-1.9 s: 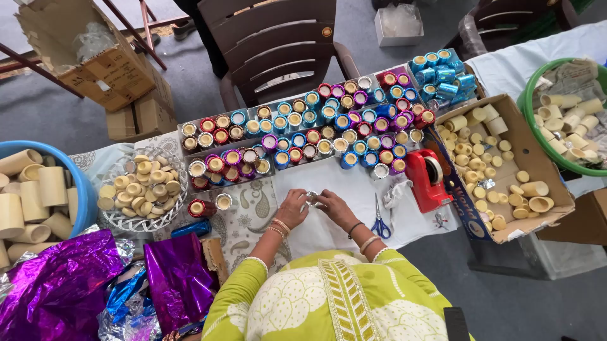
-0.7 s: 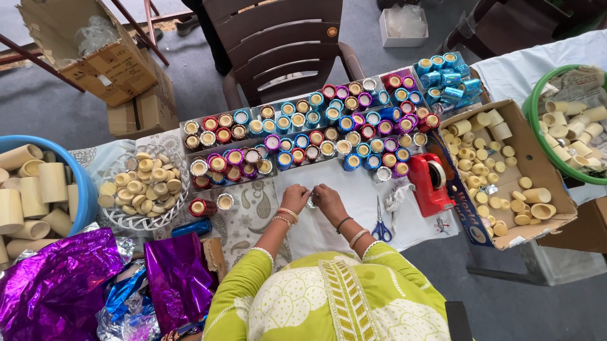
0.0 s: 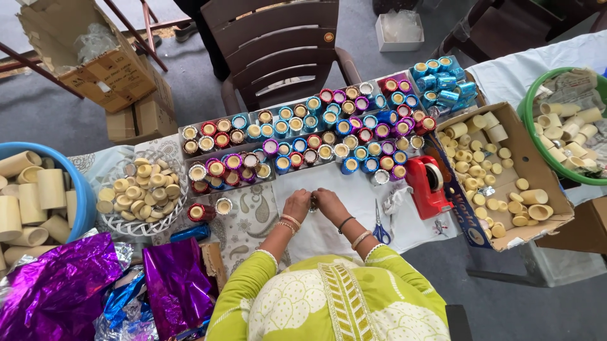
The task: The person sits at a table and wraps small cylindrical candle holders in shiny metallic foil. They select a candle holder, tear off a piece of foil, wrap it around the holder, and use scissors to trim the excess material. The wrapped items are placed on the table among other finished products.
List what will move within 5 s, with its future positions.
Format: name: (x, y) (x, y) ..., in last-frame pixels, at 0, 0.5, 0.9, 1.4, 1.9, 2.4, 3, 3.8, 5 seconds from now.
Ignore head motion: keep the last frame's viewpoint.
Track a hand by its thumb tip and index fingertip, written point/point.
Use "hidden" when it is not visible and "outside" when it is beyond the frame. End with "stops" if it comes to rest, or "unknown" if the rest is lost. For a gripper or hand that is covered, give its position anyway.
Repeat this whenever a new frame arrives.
small round cream disc: hidden hidden hidden hidden hidden hidden (192, 199) (305, 203) (308, 205)
left hand: (309, 197)/(308, 199) (307, 199)/(307, 197) (299, 204)/(301, 197) (302, 217)/(306, 202) (215, 193)/(214, 188) (169, 184)/(173, 180) (197, 200)/(192, 191) (306, 205)/(306, 198) (304, 199)/(307, 196)
right hand: (315, 200)/(314, 199) (312, 202)/(312, 198) (322, 195)/(320, 190) (324, 203)/(322, 198) (328, 235)/(325, 227) (329, 228)/(326, 221) (329, 231)/(326, 221) (331, 227)/(329, 217) (332, 227)/(330, 218)

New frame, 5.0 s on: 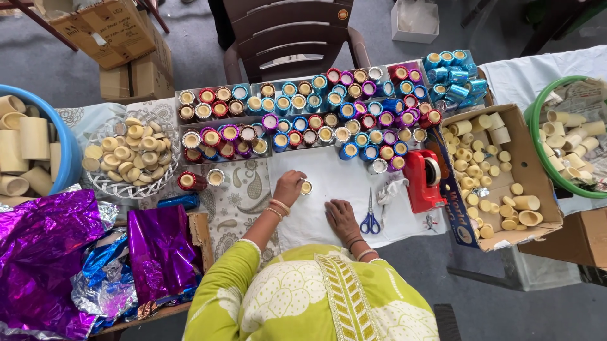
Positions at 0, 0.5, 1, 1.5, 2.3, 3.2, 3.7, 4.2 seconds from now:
silver foil-wrapped candle holder: (304, 188) (303, 188) (304, 186) (308, 184) (302, 192) (321, 192) (332, 195) (334, 203)
small round cream disc: (305, 188) (304, 188) (305, 186) (310, 184) (302, 192) (321, 191) (331, 194) (335, 203)
left hand: (302, 181)/(305, 178) (304, 194)/(303, 178) (308, 193)/(307, 179) (308, 186)/(305, 173) (283, 242)/(283, 213) (296, 222)/(287, 200) (331, 204)/(329, 185) (335, 214)/(332, 195)
right hand: (327, 213)/(326, 203) (326, 214)/(325, 204) (329, 212)/(329, 203) (335, 211)/(334, 202) (326, 212)/(328, 199) (317, 202)/(324, 183) (333, 207)/(339, 184) (343, 195)/(339, 196)

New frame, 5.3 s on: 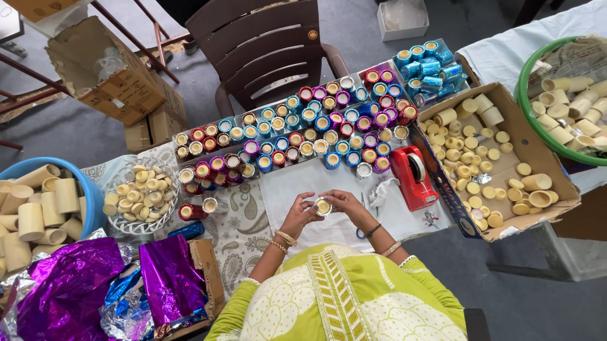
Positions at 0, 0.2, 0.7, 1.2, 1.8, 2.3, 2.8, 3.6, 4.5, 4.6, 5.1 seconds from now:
silver foil-wrapped candle holder: (322, 207) (323, 206) (320, 204) (338, 198) (340, 181) (295, 140) (286, 144) (237, 199) stops
small round cream disc: (323, 206) (323, 205) (320, 203) (338, 198) (340, 181) (294, 139) (286, 144) (237, 199) stops
left hand: (315, 206)/(314, 194) (315, 205)/(313, 194) (313, 203)/(308, 193) (296, 222)/(286, 202) (284, 229)/(280, 211) (282, 226)/(275, 211) (279, 225)/(273, 210) (281, 227)/(273, 211) (281, 226)/(275, 211) (281, 225)/(275, 210) (289, 225)/(279, 207)
right hand: (327, 197)/(320, 197) (328, 197)/(320, 197) (315, 218)/(314, 190) (330, 207)/(334, 188) (327, 189)/(331, 173) (283, 148)/(284, 130) (274, 154)/(273, 135) (233, 208)/(222, 191) (312, 199)/(307, 190) (336, 199)/(332, 191) (446, 169)/(453, 166)

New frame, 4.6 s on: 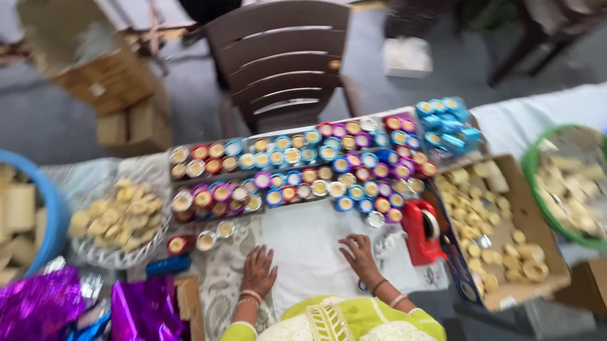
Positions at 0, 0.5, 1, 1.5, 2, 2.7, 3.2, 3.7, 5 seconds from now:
bare cream candle holder: (535, 270) (535, 270) (535, 270) (530, 266) (535, 257) (336, 264) (327, 263) (342, 253) hidden
small white rag: (389, 246) (389, 246) (389, 246) (389, 246) (389, 246) (389, 246) (418, 246) (357, 260) (348, 259)
left hand: (276, 267)/(271, 249) (282, 266)/(275, 245) (284, 284)/(277, 258) (281, 291)/(273, 264) (284, 290)/(278, 262) (342, 278)/(341, 259) (333, 277)/(331, 258) (347, 262)/(344, 246) (335, 235)/(344, 233)
right hand: (342, 251)/(341, 242) (458, 239)/(466, 239) (511, 264)/(536, 267) (520, 264)/(536, 267) (530, 259)/(537, 265) (366, 267)/(371, 251) (413, 253)/(421, 255) (357, 261)/(358, 256) (351, 261)/(356, 251)

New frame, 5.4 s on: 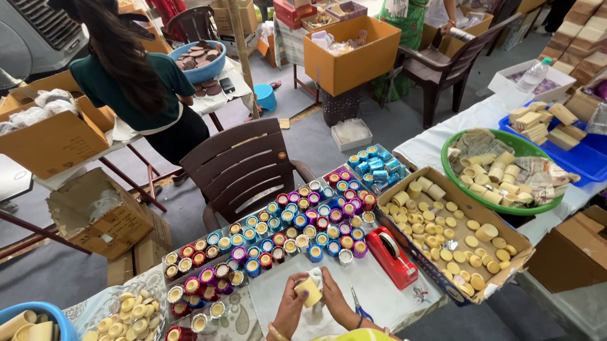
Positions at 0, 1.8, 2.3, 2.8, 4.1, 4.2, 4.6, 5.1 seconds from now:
bare cream candle holder: (307, 291) (273, 309) stops
small white rag: (317, 281) (355, 277) (355, 277) (355, 277) (355, 277) (355, 277) hidden hidden
right hand: (319, 279)/(315, 274) (364, 300)/(351, 288) (333, 320)/(327, 317) (334, 307)/(330, 306) (337, 284)/(338, 280) (336, 284)/(339, 281) (341, 284)/(346, 285) (339, 282)/(343, 284)

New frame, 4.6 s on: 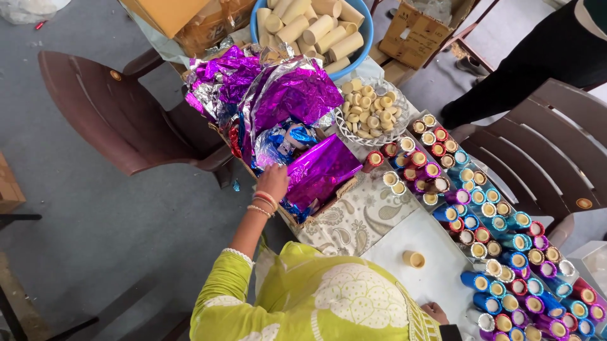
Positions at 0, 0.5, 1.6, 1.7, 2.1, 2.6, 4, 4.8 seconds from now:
stack of purple foil sheets: (321, 171) (321, 171) (330, 173) (331, 173) (329, 172) (341, 180) (336, 191) (335, 193)
crumpled blue and silver foil: (285, 144) (294, 138) (285, 147) (285, 147) (285, 147) (285, 147) (294, 155) (298, 153)
left hand: (289, 178)/(285, 174) (293, 142)/(296, 123) (317, 198)/(321, 187) (316, 199)/(320, 191) (310, 176)/(301, 165) (324, 204)/(323, 181) (313, 182)/(308, 166) (321, 187)/(326, 183)
right hand: (422, 303)/(421, 308) (427, 304)/(425, 308) (429, 303)/(426, 305) (429, 303)/(426, 305) (426, 302)/(425, 306) (429, 302)/(429, 305) (338, 197)/(337, 183) (335, 198)/(335, 183)

